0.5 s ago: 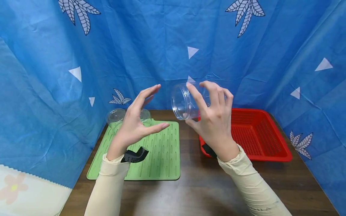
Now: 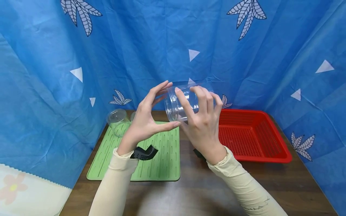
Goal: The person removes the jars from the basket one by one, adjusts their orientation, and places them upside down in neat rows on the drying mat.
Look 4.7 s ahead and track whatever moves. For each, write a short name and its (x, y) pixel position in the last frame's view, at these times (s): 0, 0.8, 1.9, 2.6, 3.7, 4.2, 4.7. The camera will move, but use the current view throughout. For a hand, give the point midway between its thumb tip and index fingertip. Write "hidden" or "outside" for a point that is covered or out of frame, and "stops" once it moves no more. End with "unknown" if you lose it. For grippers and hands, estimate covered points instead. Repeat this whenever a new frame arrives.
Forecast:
clear plastic jar: (189, 102) (184, 103) (192, 115) (191, 115) (174, 109) (167, 116) (164, 119)
left hand: (173, 104) (170, 105) (175, 115) (171, 115) (126, 141) (113, 157) (110, 169)
right hand: (174, 102) (180, 109) (205, 110) (202, 109) (175, 105) (166, 112) (162, 115)

